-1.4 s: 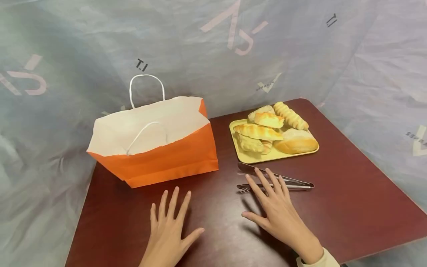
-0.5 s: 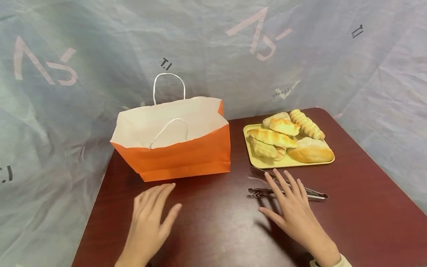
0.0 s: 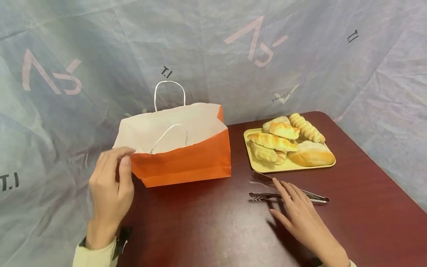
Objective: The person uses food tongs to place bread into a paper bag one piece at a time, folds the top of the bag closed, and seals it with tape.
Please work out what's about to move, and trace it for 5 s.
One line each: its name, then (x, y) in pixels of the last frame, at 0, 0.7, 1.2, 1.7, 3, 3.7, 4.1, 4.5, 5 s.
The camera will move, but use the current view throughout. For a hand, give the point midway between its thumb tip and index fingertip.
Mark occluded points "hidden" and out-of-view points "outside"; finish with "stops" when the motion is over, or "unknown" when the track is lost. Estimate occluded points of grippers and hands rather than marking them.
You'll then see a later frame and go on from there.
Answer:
orange paper bag: (175, 145) (177, 141) (179, 136) (180, 142) (179, 146) stops
metal food tongs: (284, 190) (284, 190) (284, 193) (286, 192) (285, 161) (285, 167) (288, 165) (292, 165) (293, 162)
pale yellow croissant: (264, 154) (264, 154) (264, 154) (264, 154) (263, 152) (260, 150) (263, 146) (264, 140) (262, 133)
left hand: (131, 154) (179, 159) (181, 161) (183, 166) (183, 175) (180, 176) (180, 178) stops
right hand: (274, 197) (288, 196) (286, 194) (285, 193) (290, 167) (295, 176) (300, 174) (305, 175) (307, 175)

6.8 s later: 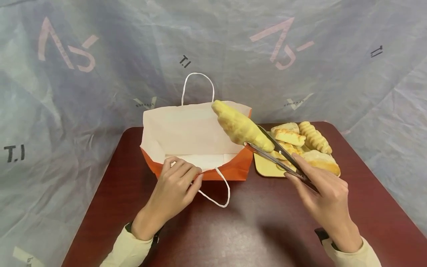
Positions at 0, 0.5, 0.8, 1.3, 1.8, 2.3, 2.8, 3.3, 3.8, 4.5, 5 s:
metal food tongs: (281, 158) (264, 150) (256, 151) (249, 150) (251, 151) (265, 152) (289, 155) (301, 166) (318, 172) (311, 181) (306, 174)
pale yellow croissant: (241, 127) (222, 123) (215, 127) (212, 139) (200, 163) stops
right hand: (293, 170) (274, 161) (267, 159) (257, 157) (259, 158) (273, 162) (297, 167) (307, 180) (320, 190) (317, 195) (313, 188)

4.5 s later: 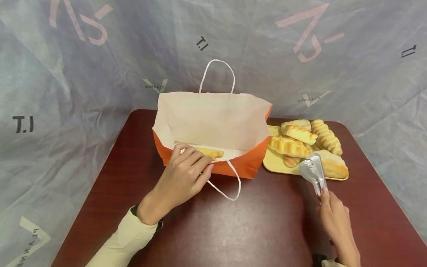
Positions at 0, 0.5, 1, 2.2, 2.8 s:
metal food tongs: (319, 182) (314, 174) (313, 169) (313, 168) (322, 168)
right hand: (323, 196) (321, 189) (318, 184) (318, 184) (328, 183)

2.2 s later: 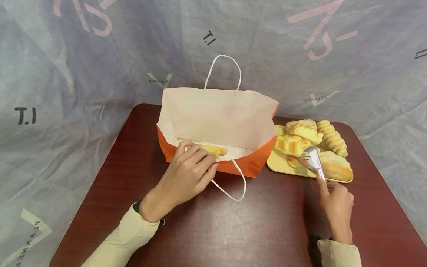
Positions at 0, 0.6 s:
metal food tongs: (318, 169) (327, 169)
long golden striped bread: (293, 145) (301, 141)
right hand: (322, 185) (332, 185)

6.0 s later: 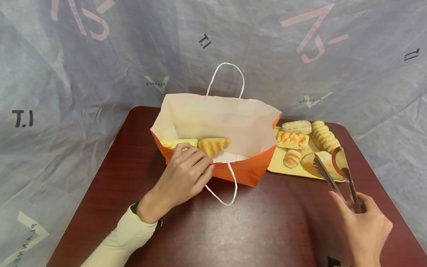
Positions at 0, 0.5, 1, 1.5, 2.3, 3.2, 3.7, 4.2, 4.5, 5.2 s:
metal food tongs: (339, 182) (339, 186) (350, 189) (351, 190) (351, 187) (345, 184) (347, 185) (356, 185) (356, 183) (362, 184)
right hand: (342, 197) (345, 199) (357, 202) (357, 202) (357, 200) (350, 202) (351, 203) (363, 195) (364, 194) (369, 195)

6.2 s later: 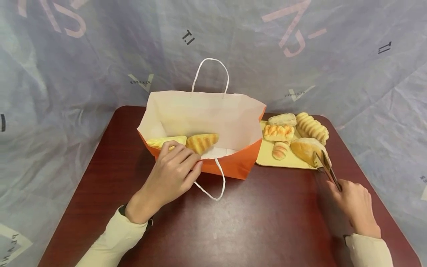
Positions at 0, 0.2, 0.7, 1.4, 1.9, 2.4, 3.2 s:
metal food tongs: (330, 173) (329, 174) (333, 174) (339, 177) (340, 177) (334, 172) hidden
triangular bread with pale top: (310, 151) (308, 150) (310, 140) (314, 129) (318, 120) (312, 113) hidden

